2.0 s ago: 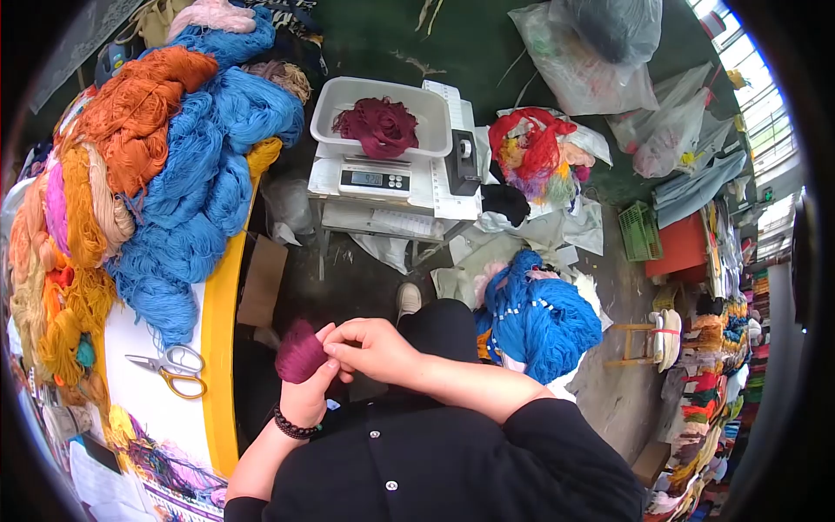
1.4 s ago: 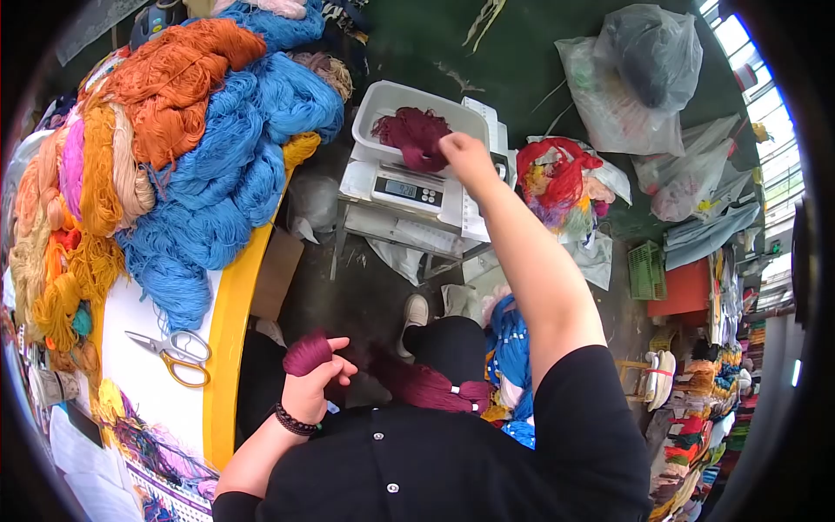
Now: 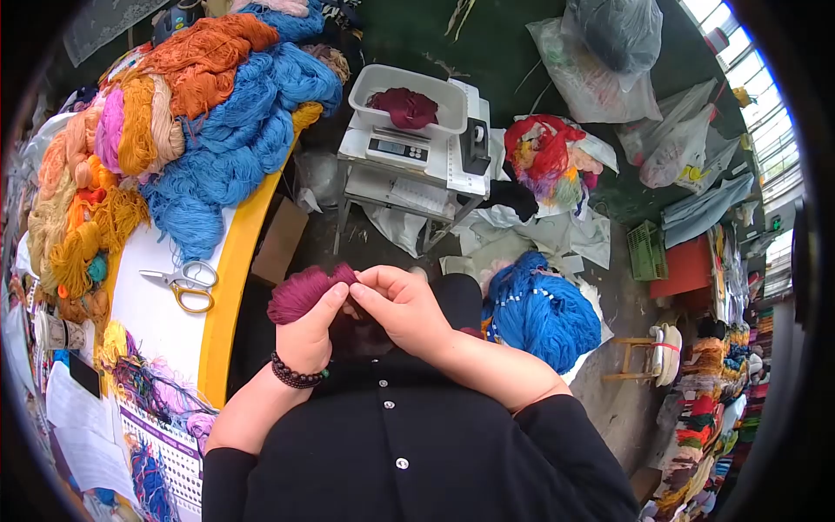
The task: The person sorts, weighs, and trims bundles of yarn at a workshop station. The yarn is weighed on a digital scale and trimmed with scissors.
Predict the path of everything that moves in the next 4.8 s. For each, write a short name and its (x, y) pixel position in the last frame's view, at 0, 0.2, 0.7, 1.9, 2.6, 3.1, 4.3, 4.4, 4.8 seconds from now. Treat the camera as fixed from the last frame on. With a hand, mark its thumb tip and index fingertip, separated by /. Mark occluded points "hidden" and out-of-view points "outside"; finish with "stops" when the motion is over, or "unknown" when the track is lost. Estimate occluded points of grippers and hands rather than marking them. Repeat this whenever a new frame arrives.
large maroon yarn hank: (301, 294) (300, 292) (306, 291) (240, 277) (330, 288) (307, 280) (321, 252) stops
thin maroon yarn strand: (344, 274) (347, 273) (353, 275) (653, 286) (530, 78) (443, 17) hidden hidden hidden
left hand: (341, 289)/(348, 283) (336, 286)/(345, 281) (344, 289)/(344, 277) (145, 220)/(175, 189) (325, 276)/(330, 290) (323, 277)/(325, 287) (351, 260)/(353, 238) (349, 262)/(350, 240) (329, 252)/(340, 248)
right hand: (355, 290)/(346, 290) (359, 281)/(350, 287) (360, 286)/(356, 291) (693, 245)/(685, 251) outside outside (349, 249)/(347, 258) (351, 249)/(348, 258) (378, 224)/(379, 224)

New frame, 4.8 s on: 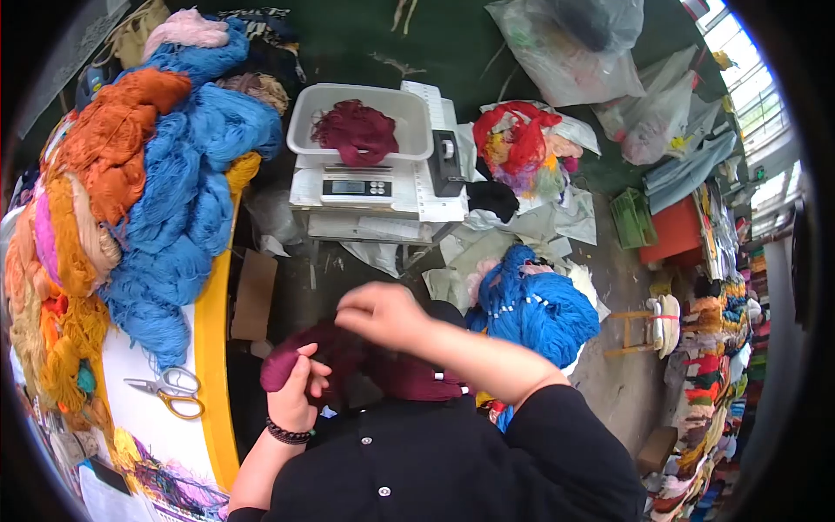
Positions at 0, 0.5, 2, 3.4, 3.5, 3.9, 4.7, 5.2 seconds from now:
large maroon yarn hank: (290, 361) (288, 358) (271, 353) (316, 496) (312, 497) (309, 489) (317, 488) (305, 503)
small maroon yarn bundle: (355, 130) (355, 130) (348, 131) (375, 430) (373, 422) (351, 422) (355, 458) (366, 436)
small white paper label: hidden hidden (347, 116) (361, 455) (367, 447) (388, 484) (388, 516) (368, 480)
left hand: (302, 359)/(313, 347) (304, 349)/(313, 343) (291, 350)/(297, 343) (381, 498)/(381, 484) (373, 491)/(373, 479) (366, 477)/(364, 463) (358, 489)/(360, 491) (352, 482)/(355, 479)
right hand: (348, 311)/(349, 306) (425, 215)/(424, 208) (367, 158)/(348, 116) (392, 495)/(359, 441) (392, 486)/(368, 435) (399, 495)/(391, 477) (404, 488)/(384, 492) (373, 490)/(354, 470)

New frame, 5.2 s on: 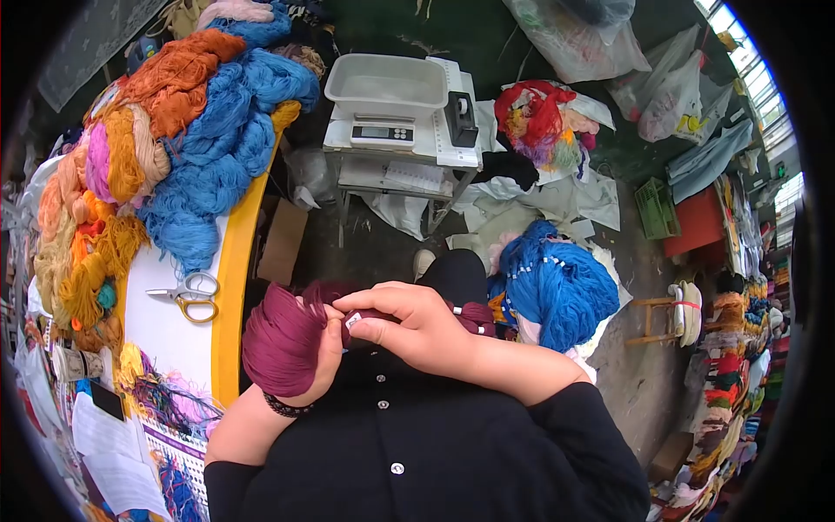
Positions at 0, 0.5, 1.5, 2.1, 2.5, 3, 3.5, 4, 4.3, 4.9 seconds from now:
large maroon yarn hank: (283, 339) (313, 320) (311, 292) (327, 251) (326, 246) (326, 249) (318, 249) (298, 259) (294, 276) (270, 312)
small maroon yarn bundle: (365, 321) (348, 339) (357, 286) (382, 229) (379, 219) (377, 226) (369, 225) (336, 256) (337, 282) (368, 284)
small white paper label: (352, 320) (354, 332) (366, 291) (362, 257) (362, 252) (360, 254) (352, 249) (340, 249) (339, 268) (347, 286)
left hand: (336, 321)/(340, 317) (340, 312)/(357, 322) (357, 297)/(356, 292) (351, 257)/(350, 259) (350, 251)/(350, 254) (349, 253)/(348, 255) (339, 251)/(340, 252) (325, 253)/(324, 252) (325, 272)/(326, 271) (309, 312)/(313, 319)
right hand: (355, 331)/(341, 304) (365, 335)/(358, 323) (373, 291)/(371, 286) (476, 122)/(480, 127) (467, 125)/(470, 127) (469, 132)/(470, 133) (448, 147)/(448, 148) (349, 255)/(340, 243) (347, 275)/(336, 252) (412, 270)/(400, 263)

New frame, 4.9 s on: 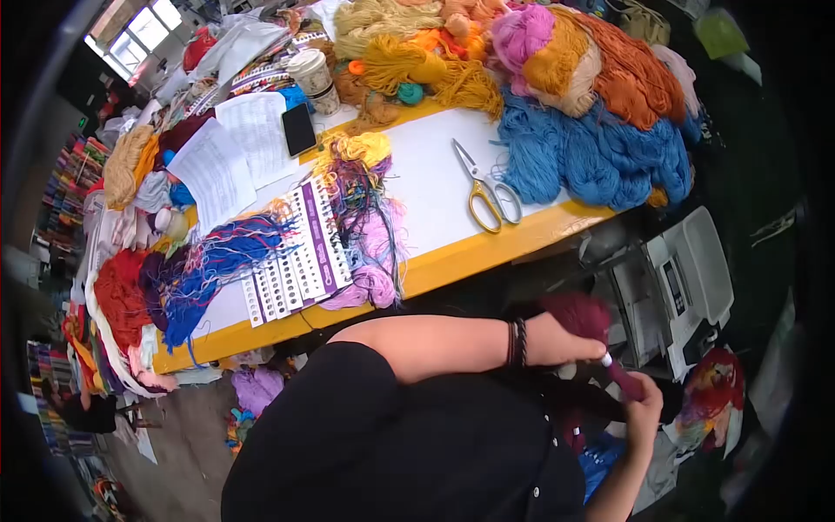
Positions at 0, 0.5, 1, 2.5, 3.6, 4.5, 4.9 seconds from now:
large maroon yarn hank: (575, 315) (578, 312) (557, 332) (630, 390) (616, 354) (519, 317) (507, 303)
small maroon yarn bundle: (624, 380) (631, 447) (586, 433) (604, 517) (604, 517) hidden hidden
labelled maroon yarn bundles: (571, 428) (571, 428) (566, 424) (599, 518) (599, 518) hidden hidden
small white paper label: (607, 360) (622, 445) hidden hidden hidden hidden hidden
left hand: (599, 353)/(588, 356) (565, 349)/(588, 330) (563, 321)/(571, 326) (634, 395)/(648, 381) (620, 372)/(630, 370) (537, 340)/(546, 338) (521, 325)/(529, 324)
right hand: (623, 395)/(624, 384) (652, 512)/(656, 509) (563, 454)/(578, 441) (623, 425)/(635, 401) (618, 379)/(615, 368) (534, 343)/(530, 332) (524, 327)/(521, 314)

